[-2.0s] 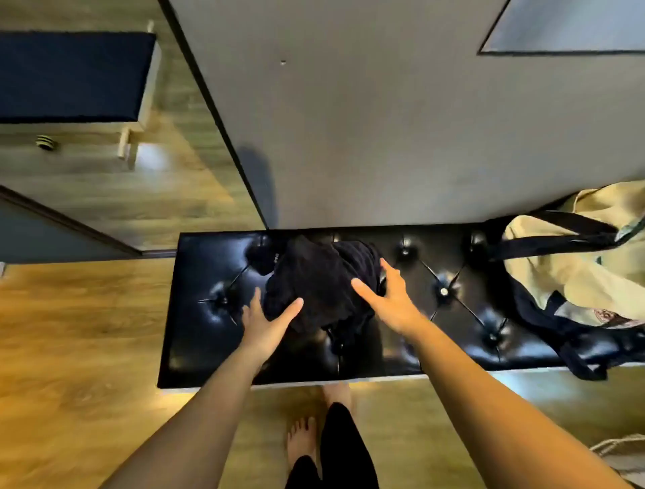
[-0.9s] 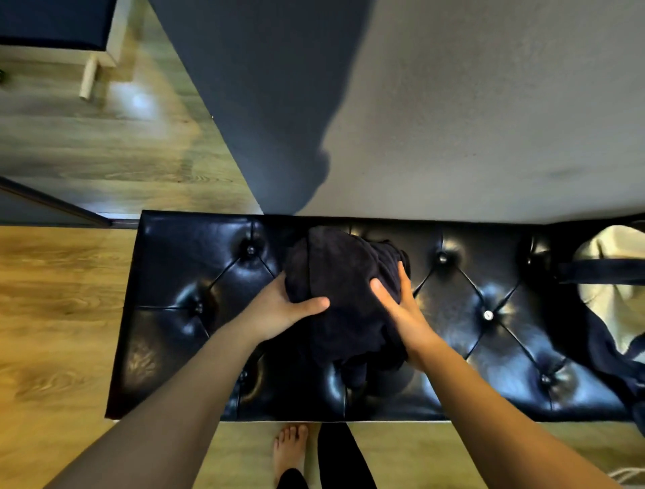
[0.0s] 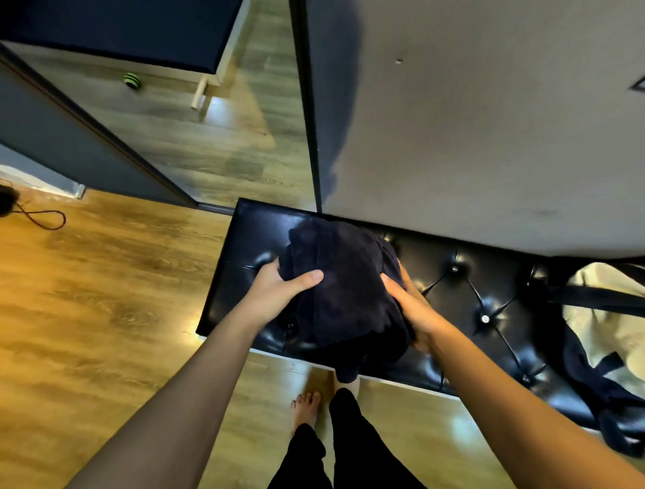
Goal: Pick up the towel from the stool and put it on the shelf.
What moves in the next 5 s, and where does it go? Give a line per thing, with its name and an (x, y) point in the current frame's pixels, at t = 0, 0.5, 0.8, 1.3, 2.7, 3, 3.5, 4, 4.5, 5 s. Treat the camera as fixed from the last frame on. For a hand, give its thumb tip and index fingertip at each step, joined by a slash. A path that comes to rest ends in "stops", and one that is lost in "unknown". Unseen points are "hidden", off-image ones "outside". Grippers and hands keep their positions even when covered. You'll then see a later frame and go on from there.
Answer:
pile of dark navy towels: (346, 290) (280, 320) (179, 410) outside hidden hidden hidden hidden hidden hidden
left hand: (323, 277)/(316, 263) (219, 343)/(205, 302) outside/(46, 454) outside unknown
right hand: (370, 277)/(378, 253) (291, 305)/(300, 266) (162, 400)/(158, 352) outside unknown

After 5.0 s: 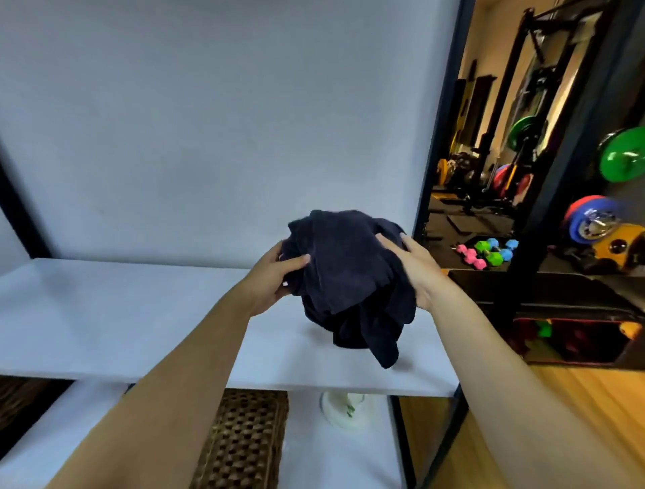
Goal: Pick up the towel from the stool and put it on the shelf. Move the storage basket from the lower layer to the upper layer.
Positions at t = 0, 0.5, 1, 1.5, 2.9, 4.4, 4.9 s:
pile of dark navy towels: (351, 277) (349, 300) (338, 296) (324, 300) (206, 292) stops
brown wicker basket: (242, 439) (242, 439) (242, 439) (242, 439) (190, 461) outside outside
left hand: (307, 264)/(307, 251) (307, 266)/(300, 237) (330, 304)/(331, 262) (265, 336)/(267, 286) (69, 488)/(87, 482) unknown
right hand: (371, 239)/(379, 237) (352, 259)/(378, 236) (342, 294)/(369, 265) (286, 326)/(317, 280) (271, 487)/(277, 482) outside outside

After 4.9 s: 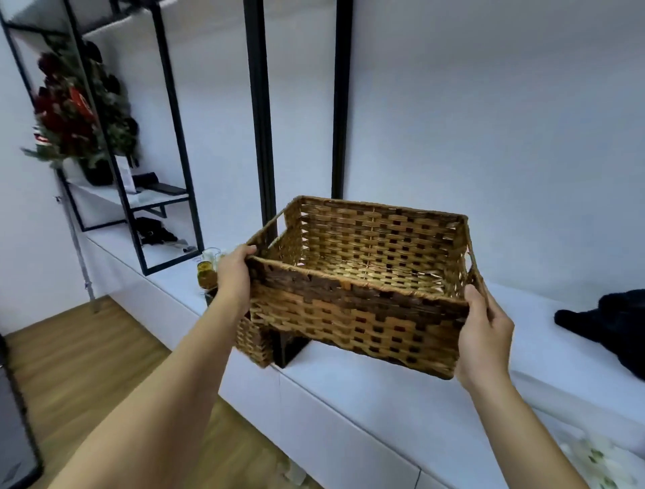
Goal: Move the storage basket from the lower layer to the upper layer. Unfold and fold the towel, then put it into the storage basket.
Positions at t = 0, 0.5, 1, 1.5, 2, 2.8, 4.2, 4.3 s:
brown wicker basket: (363, 282) (368, 261) (367, 238) (361, 234) (361, 233) (387, 269) stops
left hand: (256, 246)/(263, 254) (298, 228)/(309, 236) (304, 205)/(314, 216) (300, 204)/(306, 209) (349, 228)/(348, 216) (540, 307)/(559, 286) outside outside
right hand: (469, 286)/(458, 272) (442, 260)/(439, 258) (422, 236)/(427, 236) (412, 234)/(420, 232) (376, 252)/(390, 232) (572, 306)/(591, 291) outside outside

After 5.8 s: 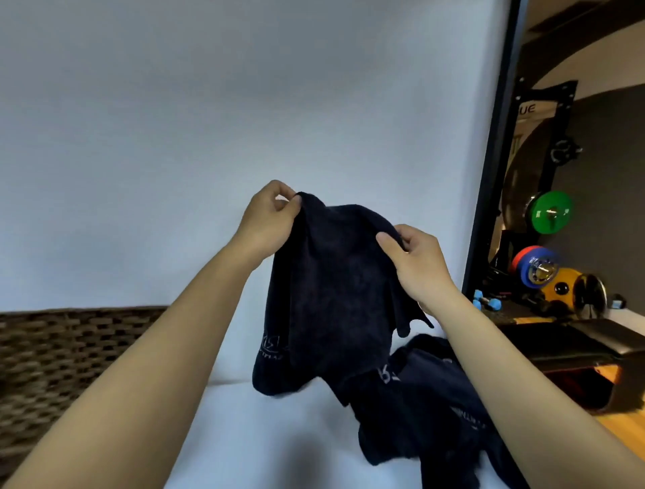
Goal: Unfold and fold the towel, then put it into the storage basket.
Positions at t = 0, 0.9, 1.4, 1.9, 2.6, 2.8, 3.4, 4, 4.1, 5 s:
dark navy towel with white logo: (333, 297) outside outside outside outside outside outside hidden hidden outside
left hand: (299, 220)/(300, 229) (234, 475)/(223, 452) outside outside outside outside outside unknown
right hand: (374, 248)/(370, 259) outside/(301, 464) outside (310, 474)/(298, 467) outside outside outside outside outside outside

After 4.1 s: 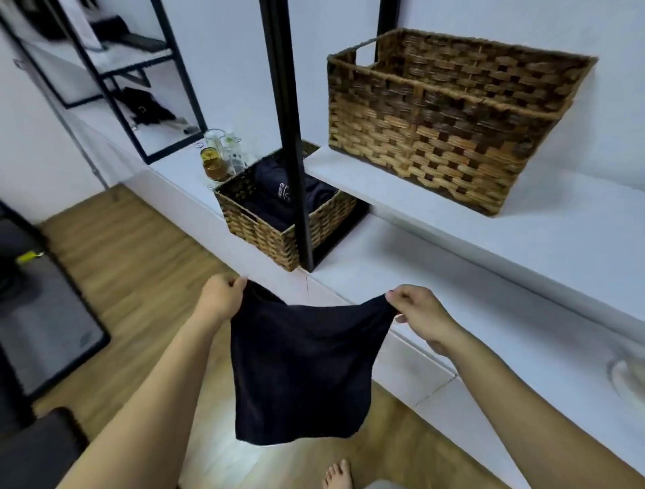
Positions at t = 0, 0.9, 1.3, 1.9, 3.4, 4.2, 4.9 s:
dark navy towel with white logo: (304, 368) (539, 288) outside outside outside outside outside
left hand: (242, 275)/(237, 296) (588, 150)/(571, 162) outside outside outside outside outside
right hand: (388, 293)/(386, 309) (574, 289)/(576, 283) outside outside outside outside outside

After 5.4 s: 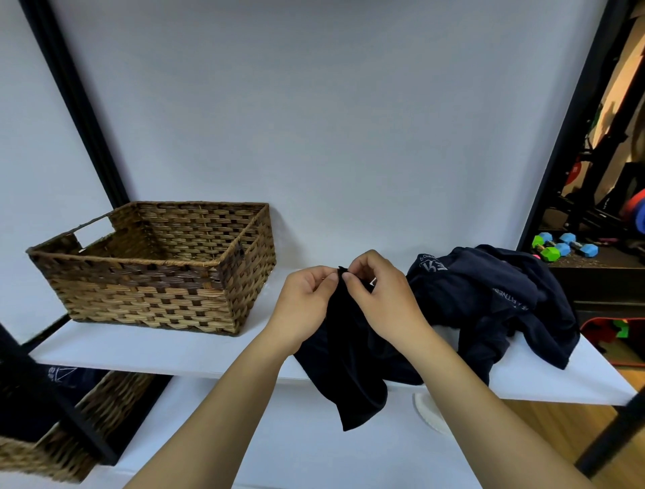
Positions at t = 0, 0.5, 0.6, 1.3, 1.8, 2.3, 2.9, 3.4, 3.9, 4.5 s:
dark navy towel with white logo: (348, 353) (346, 348) (339, 348) (262, 302) (302, 265) (325, 244) (338, 235) (341, 240) (352, 273) (345, 238)
left hand: (333, 276)/(353, 285) (315, 277)/(323, 284) (300, 266)/(309, 271) (182, 203)/(189, 205) (177, 162)/(188, 166) (205, 141)/(214, 140) (207, 135)/(214, 134) (211, 142)/(221, 142) (232, 164)/(240, 165) (249, 252)/(257, 253)
right hand: (345, 276)/(351, 278) (332, 292)/(349, 292) (334, 304)/(354, 303) (360, 289)/(374, 293) (407, 216)/(419, 221) (446, 192)/(464, 193) (467, 162)/(479, 168) (487, 161)/(491, 164) (482, 165)/(489, 170) (469, 234)/(469, 246)

